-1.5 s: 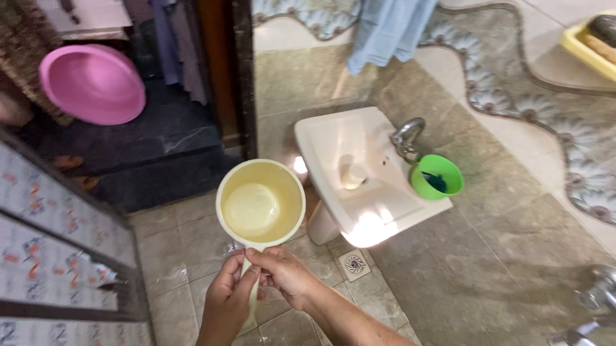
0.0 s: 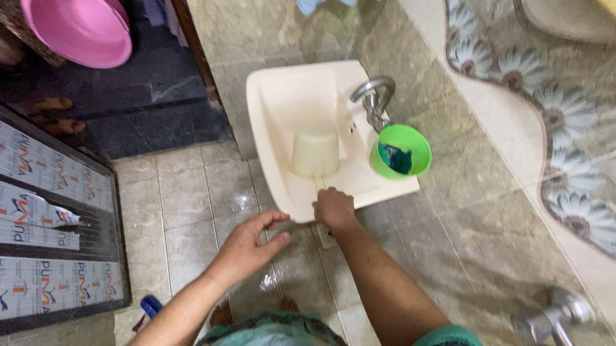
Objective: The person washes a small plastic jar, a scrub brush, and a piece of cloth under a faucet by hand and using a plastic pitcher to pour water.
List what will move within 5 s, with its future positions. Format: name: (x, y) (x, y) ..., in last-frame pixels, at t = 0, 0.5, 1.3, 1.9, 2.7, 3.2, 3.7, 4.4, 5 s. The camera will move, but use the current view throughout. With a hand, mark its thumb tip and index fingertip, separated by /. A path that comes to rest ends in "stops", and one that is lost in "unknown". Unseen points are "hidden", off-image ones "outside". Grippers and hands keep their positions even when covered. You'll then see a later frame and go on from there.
left hand: (289, 237)/(288, 217) (281, 229)/(280, 212) (131, 134)/(137, 139) (173, 217)/(166, 205) (218, 264)/(215, 252) (158, 294)/(152, 284) (119, 301)/(109, 285) (45, 302)/(16, 295) (58, 277)/(19, 266)
right hand: (314, 205)/(322, 200) (285, 216)/(277, 194) outside outside outside (156, 272)/(157, 272) (130, 275)/(131, 267) (84, 236)/(80, 230) (136, 193)/(130, 185)

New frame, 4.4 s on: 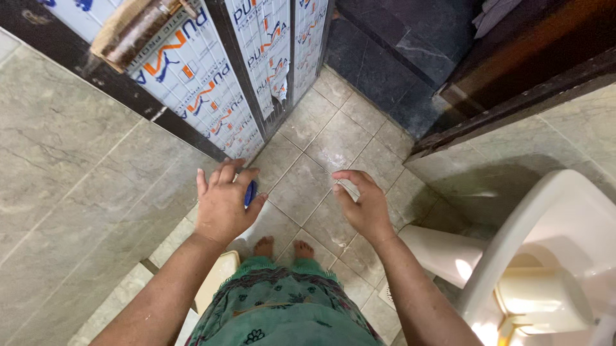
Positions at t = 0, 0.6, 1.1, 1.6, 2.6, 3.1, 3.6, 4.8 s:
left hand: (264, 197)/(256, 170) (302, 207)/(292, 172) (335, 181)/(332, 134) (313, 189)/(301, 143) (261, 210)/(233, 176) (225, 229)/(197, 201) (168, 268)/(131, 240) (205, 254)/(176, 239)
right hand: (337, 187)/(336, 176) (402, 198)/(404, 184) (368, 169)/(361, 135) (324, 181)/(315, 143) (254, 200)/(235, 175) (212, 224)/(193, 200) (161, 265)/(142, 241) (204, 252)/(187, 234)

